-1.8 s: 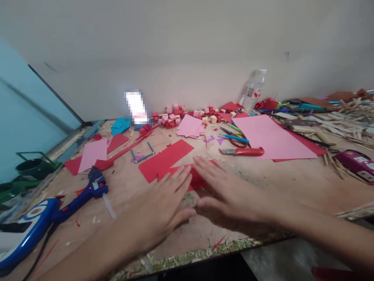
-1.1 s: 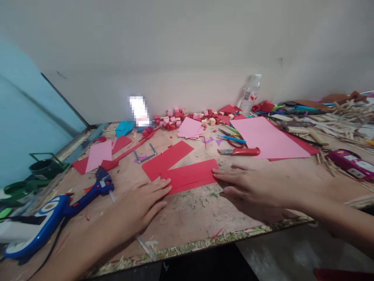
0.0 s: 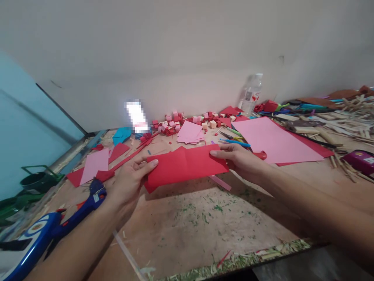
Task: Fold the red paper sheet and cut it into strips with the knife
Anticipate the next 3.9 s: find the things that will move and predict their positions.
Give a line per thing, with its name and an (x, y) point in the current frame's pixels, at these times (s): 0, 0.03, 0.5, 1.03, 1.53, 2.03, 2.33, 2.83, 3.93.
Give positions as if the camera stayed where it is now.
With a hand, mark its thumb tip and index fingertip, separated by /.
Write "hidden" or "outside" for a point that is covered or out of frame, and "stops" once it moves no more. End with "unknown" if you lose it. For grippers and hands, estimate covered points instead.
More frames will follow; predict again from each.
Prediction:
folded red paper sheet: (186, 166) (187, 166) (190, 163) (188, 171) (189, 172) (188, 175) (184, 179) (183, 249) (186, 272)
left hand: (164, 160)/(160, 158) (164, 161)/(160, 158) (175, 173)/(167, 175) (169, 169)/(167, 164) (166, 172)/(162, 163) (162, 165)/(160, 164) (156, 166)/(156, 164) (165, 243)/(175, 227) (172, 253)/(178, 258)
right hand: (206, 155)/(209, 157) (206, 156)/(209, 157) (208, 159)/(211, 158) (208, 161)/(213, 161) (212, 164)/(212, 160) (220, 164)/(214, 160) (219, 146)/(218, 157) (192, 238)/(179, 267) (195, 265)/outside

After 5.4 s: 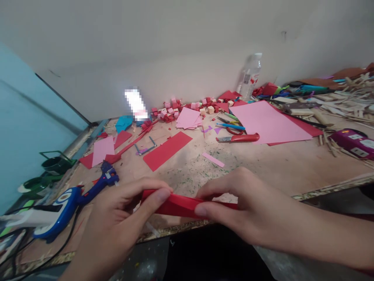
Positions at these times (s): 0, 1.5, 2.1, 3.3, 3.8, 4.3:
folded red paper sheet: (186, 205) (191, 208) (193, 209) (197, 220) stops
left hand: (169, 190)/(171, 197) (203, 194)/(197, 206) (202, 196)/(197, 211) (183, 214)/(189, 224) unknown
right hand: (195, 208)/(190, 216) (209, 190)/(202, 183) (213, 183)/(212, 204) (201, 202)/(204, 214) (203, 203)/(202, 214) (197, 207)/(199, 219)

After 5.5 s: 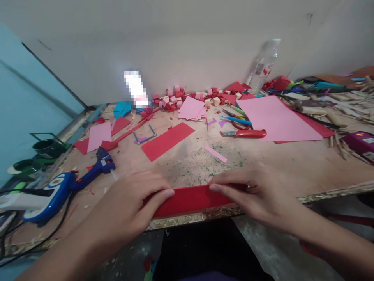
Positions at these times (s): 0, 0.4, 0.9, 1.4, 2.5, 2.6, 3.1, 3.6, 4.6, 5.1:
folded red paper sheet: (196, 200) (192, 196) (192, 200) (195, 192) (200, 185) (201, 183) (198, 180) (200, 181) (197, 179) (188, 197)
left hand: (173, 188)/(168, 205) (171, 184)/(162, 209) (166, 184)/(167, 198) (160, 177)/(161, 193) (169, 176)/(169, 172) (169, 178)/(168, 165) (170, 193)/(177, 175) (172, 205)/(184, 188) unknown
right hand: (211, 185)/(210, 197) (212, 183)/(208, 193) (212, 181)/(212, 196) (219, 175)/(218, 187) (215, 167)/(222, 182) (215, 165)/(219, 178) (201, 210)/(187, 199) (199, 211)/(188, 203) (197, 191)/(194, 194) (199, 188)/(203, 204)

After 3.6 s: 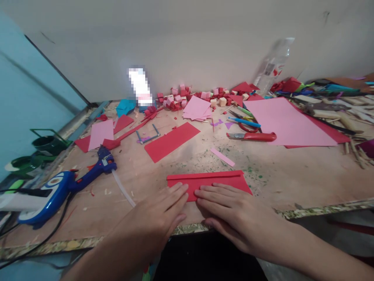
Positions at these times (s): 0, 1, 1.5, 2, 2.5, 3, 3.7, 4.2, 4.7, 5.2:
folded red paper sheet: (207, 186) (203, 184) (198, 207) (231, 217) (228, 249) (236, 239) (219, 204) (217, 206) (220, 211) (217, 218)
right hand: (207, 220)/(194, 209) (204, 197)/(200, 199) (210, 197)/(214, 215) (219, 190)/(229, 217) (226, 211)/(219, 182) (222, 229)/(205, 232) (252, 196)/(242, 177) (245, 187)/(239, 179) (246, 188)/(244, 184) (252, 199)/(254, 200)

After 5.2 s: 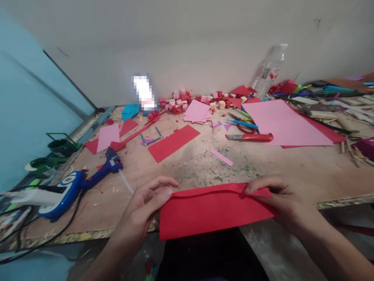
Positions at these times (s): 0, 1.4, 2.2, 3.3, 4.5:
folded red paper sheet: (214, 209) (198, 228) (194, 217) (197, 196) (206, 205)
left hand: (174, 187)/(174, 189) (189, 207)/(203, 221) (166, 198)/(169, 209) (166, 179)/(166, 192) (183, 192)/(184, 207)
right hand: (246, 193)/(248, 194) (200, 213)/(194, 226) (208, 202)/(220, 224) (229, 178)/(234, 190) (231, 192)/(243, 212)

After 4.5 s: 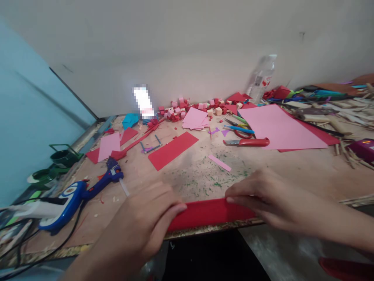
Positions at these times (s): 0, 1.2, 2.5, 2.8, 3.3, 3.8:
folded red paper sheet: (206, 213) (209, 194) (207, 190) (207, 189) (207, 186) (207, 184)
left hand: (183, 201)/(184, 215) (178, 177)/(167, 193) (196, 221)/(207, 198) (195, 228)/(208, 210) (188, 195)/(203, 190) (202, 231)/(204, 189)
right hand: (229, 199)/(242, 219) (237, 173)/(242, 185) (227, 180)/(221, 183) (226, 170)/(222, 175) (233, 155)/(230, 159) (250, 142)/(248, 142)

